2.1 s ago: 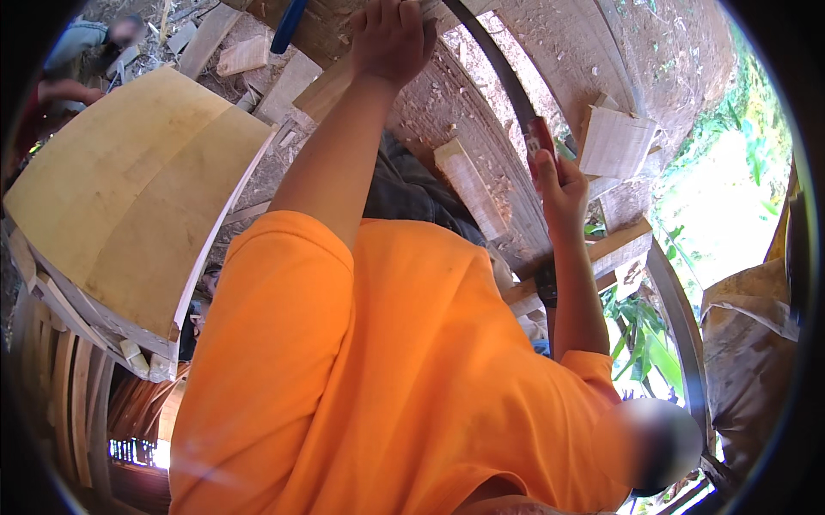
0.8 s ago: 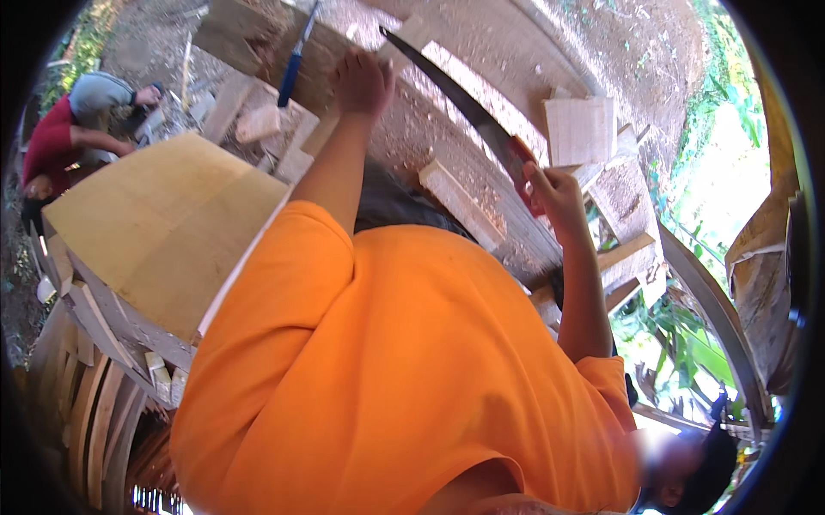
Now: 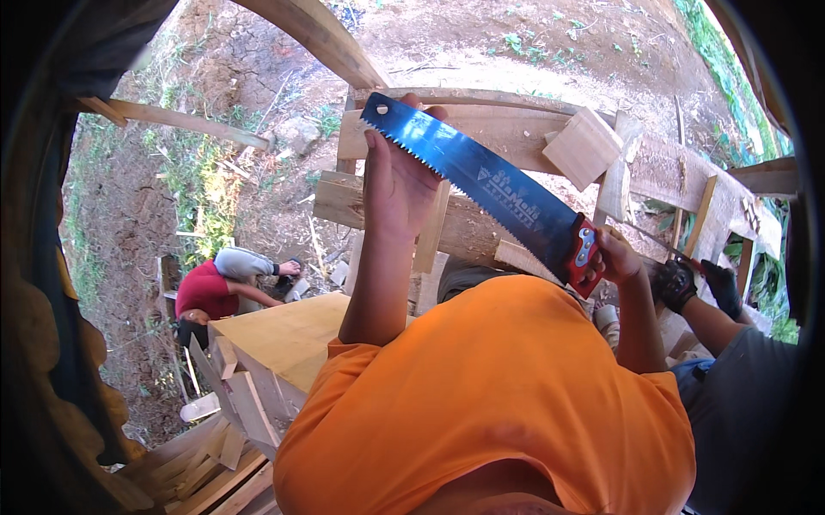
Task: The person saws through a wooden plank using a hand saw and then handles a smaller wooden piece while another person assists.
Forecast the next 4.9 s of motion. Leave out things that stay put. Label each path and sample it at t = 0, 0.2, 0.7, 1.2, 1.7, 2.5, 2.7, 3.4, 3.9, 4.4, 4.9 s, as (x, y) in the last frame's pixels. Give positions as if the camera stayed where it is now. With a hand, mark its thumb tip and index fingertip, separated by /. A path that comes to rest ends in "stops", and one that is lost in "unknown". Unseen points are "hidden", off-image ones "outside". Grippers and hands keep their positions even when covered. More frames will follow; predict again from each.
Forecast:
hand saw with red handle: (496, 187) (489, 202) (506, 214) (507, 219) (473, 197) (443, 180) (447, 182) (442, 173) (421, 171) (433, 182) (509, 203)
narrow wooden plank: (432, 232) (432, 232) (432, 232) (427, 201) (418, 198) (428, 186) (427, 185) (427, 187) (425, 186) (428, 187) (431, 190)
left hand: (355, 133)/(406, 99) (330, 150)/(381, 107) (388, 190)/(398, 194) (440, 243)/(423, 223) (452, 234)/(441, 208) (452, 218)/(450, 194) stops
right hand: (600, 229)/(599, 259) (601, 239)/(600, 268) (552, 246)/(547, 259) (548, 283)/(546, 271) (508, 231)/(516, 245) (474, 194)/(502, 202) (479, 198)/(504, 204) (471, 189)/(494, 194) (442, 182)/(460, 186) (459, 199)/(480, 199) (552, 232)/(577, 237)

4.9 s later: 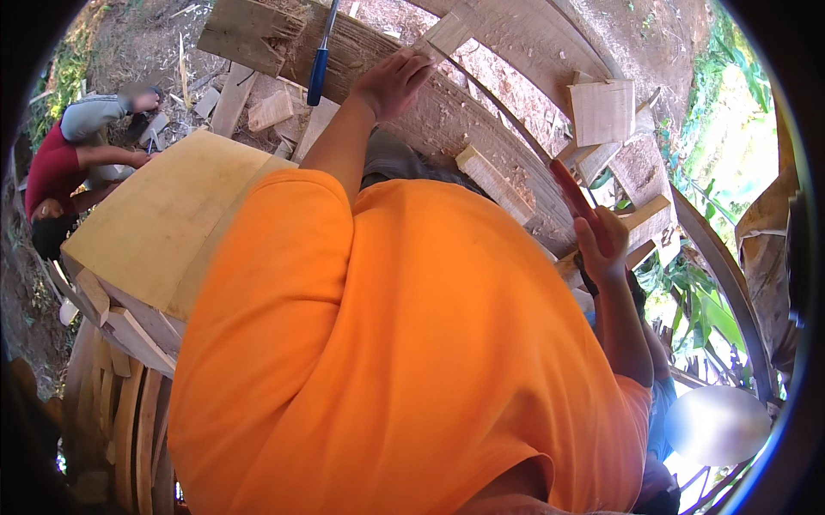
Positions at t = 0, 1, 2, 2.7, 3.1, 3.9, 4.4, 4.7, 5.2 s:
hand saw with red handle: (531, 139) (476, 83) (500, 96) (520, 110) (516, 97) (458, 40) (458, 56) (523, 135) (485, 79)
narrow wooden plank: (420, 54) (416, 58) (376, 100) stops
left hand: (415, 87)/(434, 63) (415, 70)/(415, 51) (406, 40)/(392, 42) (406, 39)/(392, 39) (405, 41)/(389, 42) (413, 39)/(399, 41) stops
right hand: (572, 216)/(586, 231) (507, 136)/(523, 155) (536, 150)/(551, 164) (560, 166)/(570, 183) (560, 152)/(569, 168) (433, 28)/(444, 48) (481, 100)/(501, 115) (552, 203)/(560, 211) (523, 130)/(537, 147)

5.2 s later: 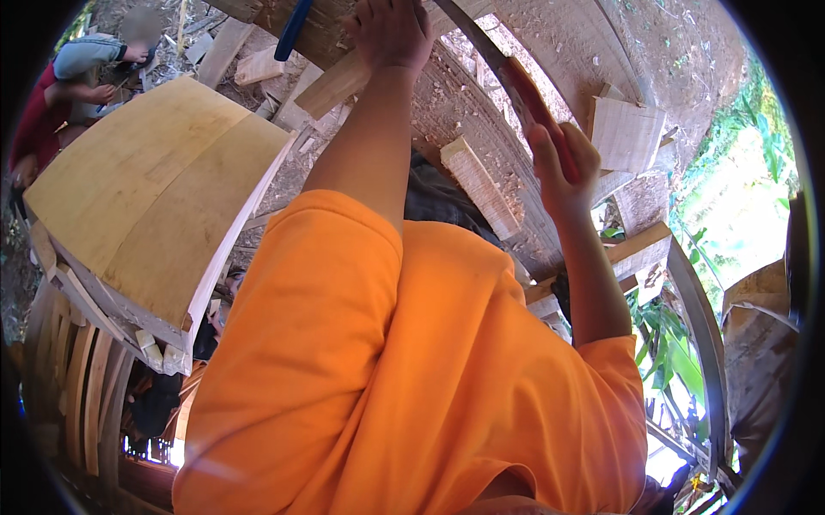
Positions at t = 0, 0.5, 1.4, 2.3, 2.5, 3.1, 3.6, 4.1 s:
hand saw with red handle: (496, 59) (503, 76) (464, 15) (508, 102) (489, 115) (459, 11) (501, 73) (517, 100)
right hand: (532, 132)/(544, 157) (533, 151)/(557, 183) (497, 68)/(513, 91) (533, 189)/(554, 214) (507, 191)/(525, 209) (470, 49)/(486, 70) (521, 130)/(537, 156) (540, 179)/(553, 202)

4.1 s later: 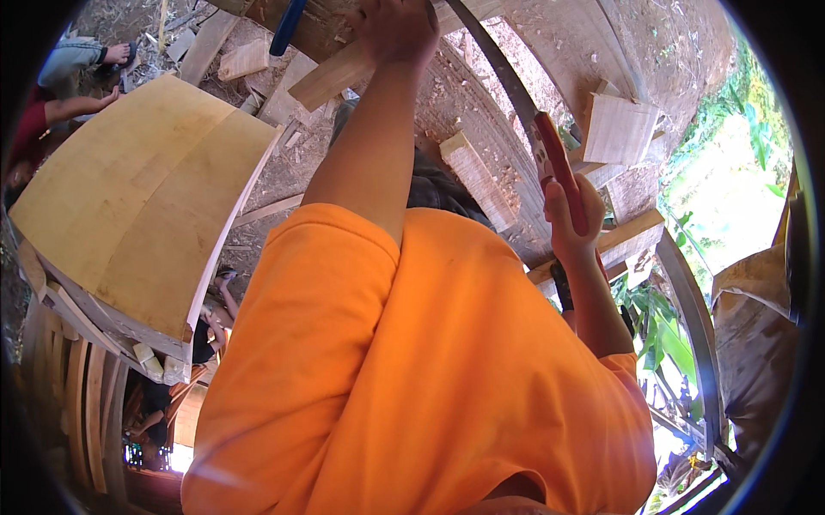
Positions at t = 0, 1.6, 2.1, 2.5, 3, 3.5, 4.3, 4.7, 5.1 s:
hand saw with red handle: (520, 98) (505, 57) (502, 71) (523, 94) (546, 219) (544, 83) (512, 69) stops
narrow wooden plank: (365, 55) (396, 13) (394, 22) (399, 24) (359, 4) outside (219, 38) (226, 16) (281, 20)
chisel with blue handle: (294, 12) (294, 12) (294, 12) (294, 12) (294, 12) (294, 12) outside outside (427, 114)
left hand: (418, 1)/(410, 4) (365, 53)/(328, 25) (328, 78)/(314, 51) (328, 75)/(321, 48) (270, 45)/(271, 29) (247, 47)/(266, 56) (189, 121)/(208, 97) (163, 93)/(196, 81) (233, 57)/(242, 64)
right hand: (542, 176)/(553, 198) (542, 138)/(536, 144) (536, 153)/(525, 157) (568, 197)/(546, 205) (561, 351)/(540, 349) (432, 106)/(446, 106) (290, 33)/(319, 8) (306, 32)/(313, 8) (447, 112)/(438, 98)

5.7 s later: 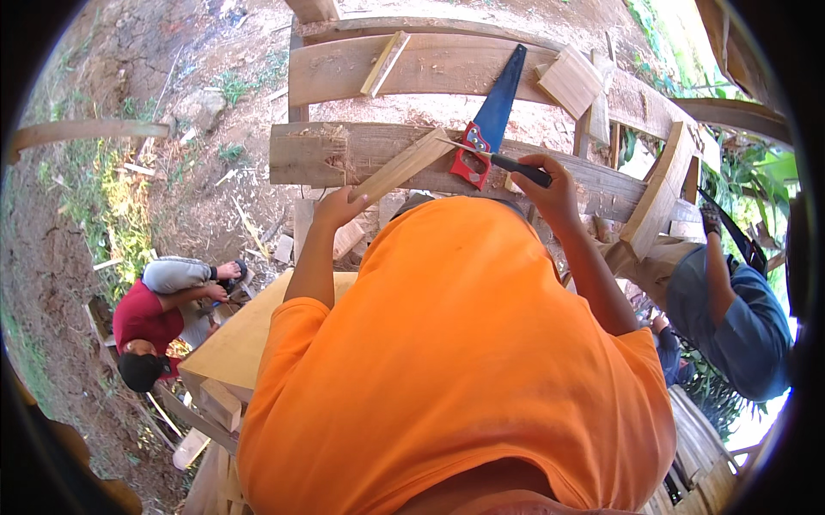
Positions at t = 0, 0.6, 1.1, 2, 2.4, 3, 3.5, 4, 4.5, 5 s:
narrow wooden plank: (400, 169) (397, 172) (405, 174) (408, 174) (410, 169) (428, 195) stops
chisel with blue handle: (500, 160) (429, 154) (430, 148) (428, 126) (438, 130) (461, 148) (465, 153) (465, 161) (453, 163) (451, 159)
short thick wooden block: (516, 184) (516, 184) (516, 184) (516, 184) (516, 184) (516, 184) (604, 290) (586, 279) (669, 295) (552, 308)
left hand: (366, 199)/(353, 193) (373, 203)/(355, 195) (382, 208)/(365, 209) (383, 210)/(366, 216) (411, 188)/(396, 169) (440, 153)/(437, 141) (446, 146)/(443, 128) (452, 147)/(452, 128) (442, 148)/(442, 126) (441, 146)/(442, 125)
right hand: (516, 176)/(522, 163) (458, 161)/(458, 150) (462, 164)/(462, 153) (448, 156)/(448, 146) (444, 154)/(444, 144) (531, 197)/(552, 165) (539, 224)/(548, 217) (504, 204)/(529, 179) (606, 200)/(617, 178) (499, 213)/(509, 182)

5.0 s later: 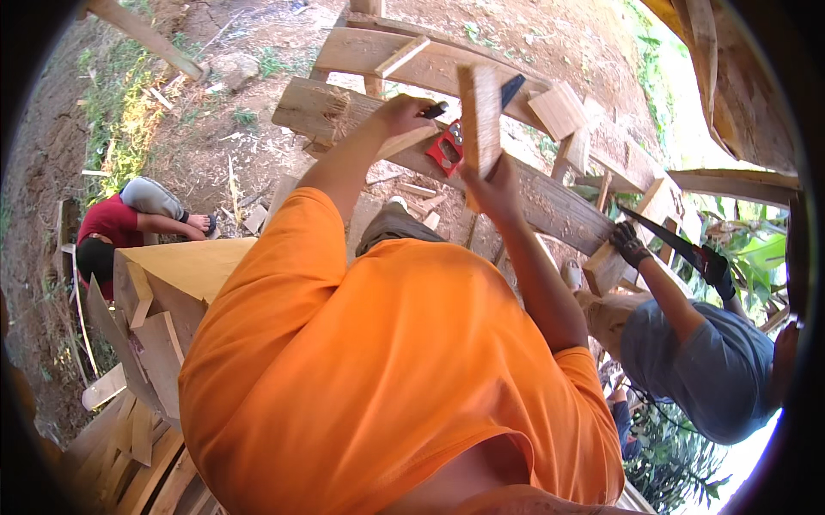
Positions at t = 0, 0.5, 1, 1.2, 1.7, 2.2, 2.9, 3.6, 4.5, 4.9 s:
narrow wooden plank: (401, 142) (401, 142) (401, 142) (401, 142) (401, 142) (401, 142) (401, 142) (401, 142) (431, 114) (449, 113)
chisel with blue handle: (432, 111) (442, 112) (428, 113) (435, 114) (417, 97) (417, 96) (434, 110) (407, 62) (369, 60) (332, 55)
short thick wooden block: (480, 129) (509, 132) (665, 185) (466, 130) (572, 160) (533, 235) (492, 150) (521, 184) (520, 174) (520, 174)
left hand: (430, 124)/(436, 109) (442, 123)/(446, 110) (426, 126)/(431, 112) (439, 129)/(441, 118) (425, 105)/(421, 95) (423, 107)/(422, 98) (433, 127)/(435, 115) (421, 71)/(415, 65) (372, 43)/(371, 53) (350, 46)/(349, 59)
right hand: (461, 166)/(478, 151) (492, 150)/(499, 142) (629, 157)/(648, 146) (451, 169)/(460, 159) (528, 181)/(542, 174) (508, 262)/(517, 261) (467, 193)/(474, 186) (508, 209)/(528, 210) (453, 164)/(459, 168) (471, 171)/(474, 183)

